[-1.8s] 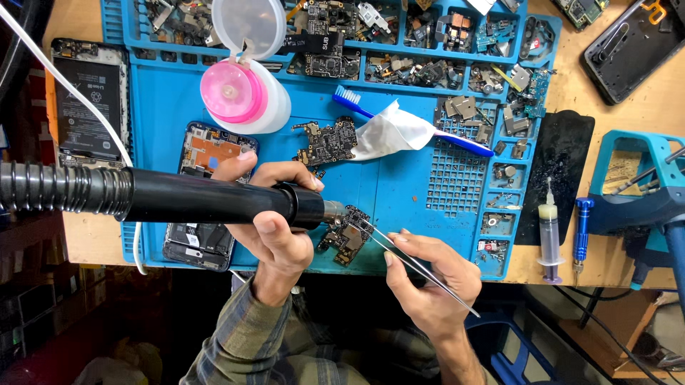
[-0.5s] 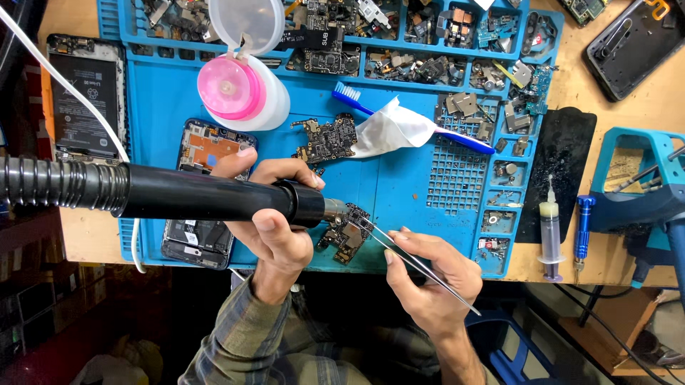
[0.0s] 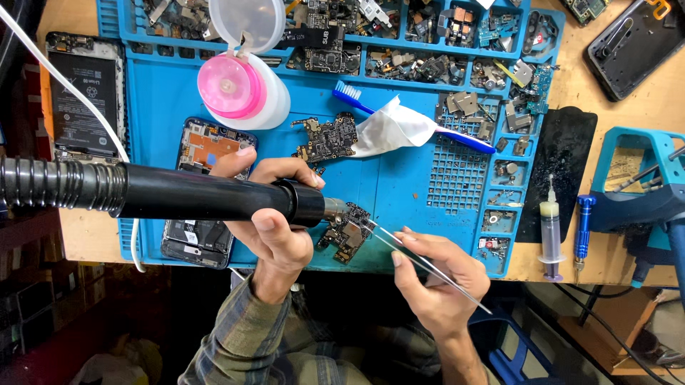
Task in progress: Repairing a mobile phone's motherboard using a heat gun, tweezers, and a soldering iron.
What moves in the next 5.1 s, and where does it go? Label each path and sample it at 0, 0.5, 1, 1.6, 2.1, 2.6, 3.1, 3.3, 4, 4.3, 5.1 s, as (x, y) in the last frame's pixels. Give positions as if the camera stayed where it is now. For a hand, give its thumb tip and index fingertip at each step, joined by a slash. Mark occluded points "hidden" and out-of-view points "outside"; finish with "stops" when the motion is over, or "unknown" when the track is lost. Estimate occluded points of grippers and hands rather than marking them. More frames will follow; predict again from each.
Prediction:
black heat gun with metal nozzle: (225, 198) hidden (128, 371) (129, 365) (129, 366) (130, 365) (130, 364) (130, 363) (130, 365) (134, 362) (145, 355)
metal tweezers: (430, 267) (429, 267) (428, 266) (427, 266) (425, 265) (425, 264) (425, 265) (425, 265) (424, 267) (425, 269) (441, 257)
tiny brown chip: hidden hidden hidden hidden hidden hidden hidden (365, 222) (364, 225) (364, 227) (384, 195)
left hand: (267, 209)/(254, 158) (169, 281)/(123, 233) (76, 346)/(113, 357) (67, 342)/(109, 359) (81, 322)/(114, 354) (95, 338)/(111, 358) (114, 345)/(114, 356) (95, 355)/(106, 361) (97, 362)/(99, 364) (127, 356)/(101, 355) (110, 310)/(65, 326)
right hand: (396, 254)/(405, 241) (395, 255)/(406, 241) (394, 254)/(403, 242) (393, 253)/(403, 241) (392, 252)/(401, 240) (391, 251)/(401, 239) (393, 252)/(402, 240) (392, 253)/(402, 241) (393, 256)/(402, 244) (391, 257)/(399, 246) (414, 237)/(427, 229)

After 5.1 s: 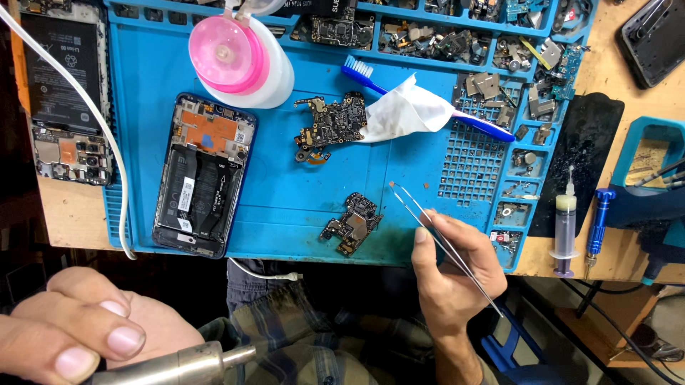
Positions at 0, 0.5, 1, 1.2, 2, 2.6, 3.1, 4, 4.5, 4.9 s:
metal tweezers: (449, 251) (466, 258) outside hidden hidden hidden hidden (474, 294) (437, 284) (430, 282)
phone motherboard with metal shield: (353, 224) (353, 224) (353, 224) (353, 224) (353, 224) (353, 224) (353, 224) (342, 239) stops
right hand: (421, 230)/(435, 222) (442, 245)/(462, 231) outside outside unknown

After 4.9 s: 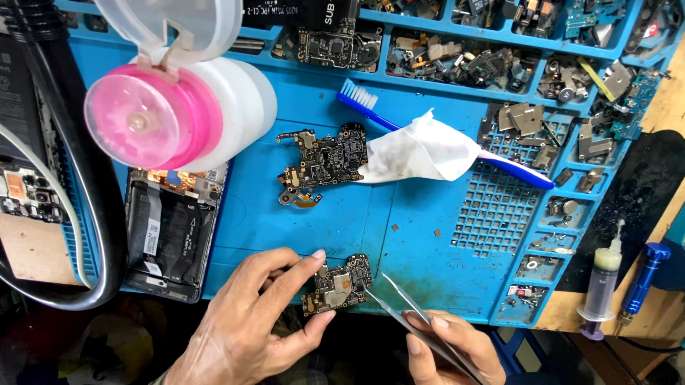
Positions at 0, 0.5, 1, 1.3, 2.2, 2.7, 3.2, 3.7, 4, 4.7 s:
metal tweezers: (430, 335) (422, 335) (422, 333) (419, 333) (423, 334) (478, 347) (624, 271) (479, 84) (482, 101) (474, 85)
phone motherboard with metal shield: (337, 286) (335, 282) (335, 281) (335, 281) (336, 281) (335, 285) (325, 312) (332, 309) (333, 302) (338, 297)
left hand: (328, 308)/(317, 256) (322, 304)/(316, 256) (323, 304)/(316, 256) (323, 303)/(316, 256) (323, 303)/(318, 256) (330, 316)/(309, 272) (350, 342)/(294, 313) (360, 340)/(300, 311) (363, 336)/(305, 301) (365, 333)/(305, 298)
right hand: (411, 339)/(435, 315) (405, 338)/(431, 315) (404, 336)/(428, 315) (401, 336)/(426, 316) (404, 338)/(430, 318) (461, 359)/(486, 335) outside (514, 192)/(473, 142) (519, 212)/(495, 166) (609, 337)/(646, 326)

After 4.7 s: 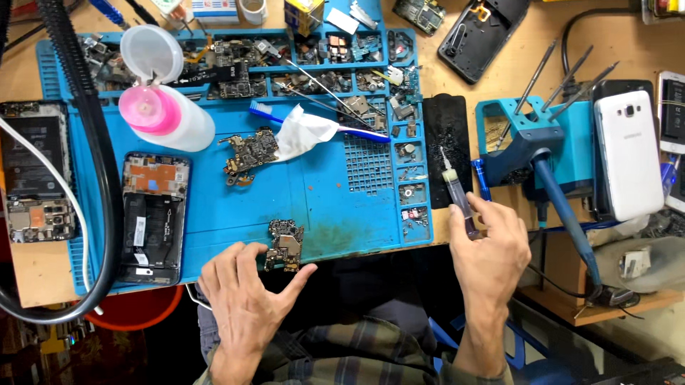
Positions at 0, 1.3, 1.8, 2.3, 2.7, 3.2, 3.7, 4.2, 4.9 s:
flux syringe: (457, 195) (335, 258) (334, 257) (430, 228) (458, 201) stops
blue soldering iron: (560, 203) (560, 203) (560, 203) (560, 203) (560, 203) (559, 204) (572, 263) (560, 291) (416, 300)
left hand: (311, 268)/(260, 249) (303, 260)/(260, 249) (303, 261)/(259, 249) (303, 263)/(260, 251) (313, 263)/(262, 258) (308, 271)/(263, 262) (290, 279)/(259, 261) (283, 285)/(254, 253) (291, 286)/(260, 234)
right hand: (457, 211)/(472, 195) (331, 260)/(339, 246) (327, 259)/(337, 245) (422, 236)/(436, 237) (457, 213)/(470, 216) (544, 204)/(552, 188) (597, 273)/(586, 277) (590, 302)/(578, 292) (392, 285)/(397, 271)

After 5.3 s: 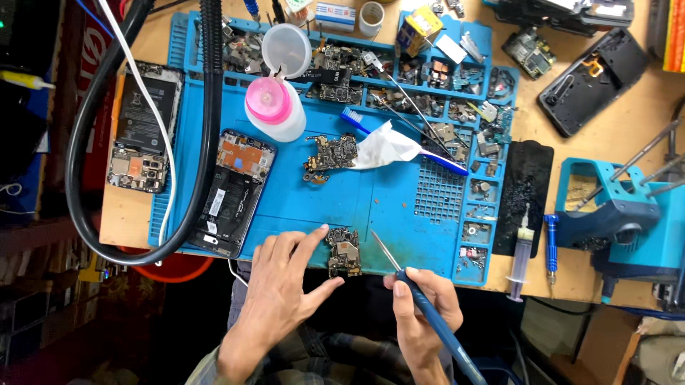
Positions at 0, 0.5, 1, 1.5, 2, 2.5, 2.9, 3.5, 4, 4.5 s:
phone motherboard with metal shield: (344, 251) (347, 247) (346, 246) (344, 233) stops
blue soldering iron: (428, 311) (426, 304) (424, 302) (407, 303) (380, 287) (377, 284) (377, 283) (387, 288) (384, 297) (381, 292)
left hand: (339, 281)/(323, 229) (338, 278)/(330, 218) (336, 273)/(333, 219) (345, 262)/(321, 217) (345, 261)/(321, 217) (346, 261)/(321, 218) (345, 261)/(320, 217) stops
right hand: (399, 285)/(410, 273) (398, 278)/(407, 272) (396, 277)/(408, 268) (378, 276)/(391, 266) (359, 260)/(367, 251) (356, 256)/(364, 249) (356, 258)/(365, 250) (366, 266)/(378, 258) (358, 269)/(370, 261) (353, 260)/(365, 254)

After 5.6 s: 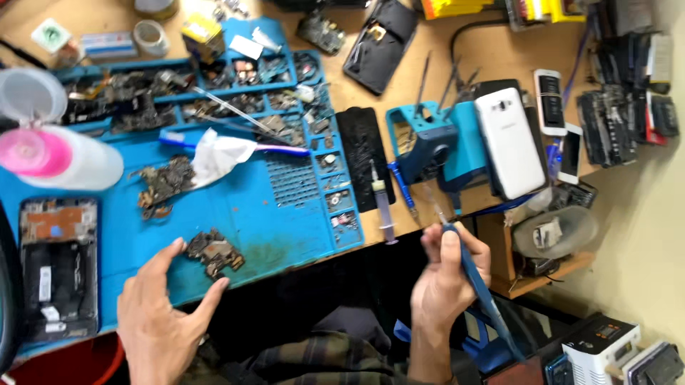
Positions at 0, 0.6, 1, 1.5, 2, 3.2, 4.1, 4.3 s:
blue soldering iron: (471, 273) (480, 236) (342, 296) (292, 280) (298, 285) (275, 279) stops
left hand: (223, 285)/(179, 243) (225, 280)/(175, 237) (221, 284)/(170, 245) (201, 288)/(168, 245) (215, 273)/(171, 268) (205, 280)/(175, 259) stops
right hand: (448, 234)/(446, 229) (459, 201)/(458, 201) (323, 267)/(330, 258) (257, 267)/(266, 252) (266, 272)/(270, 259) (242, 274)/(246, 259) stops

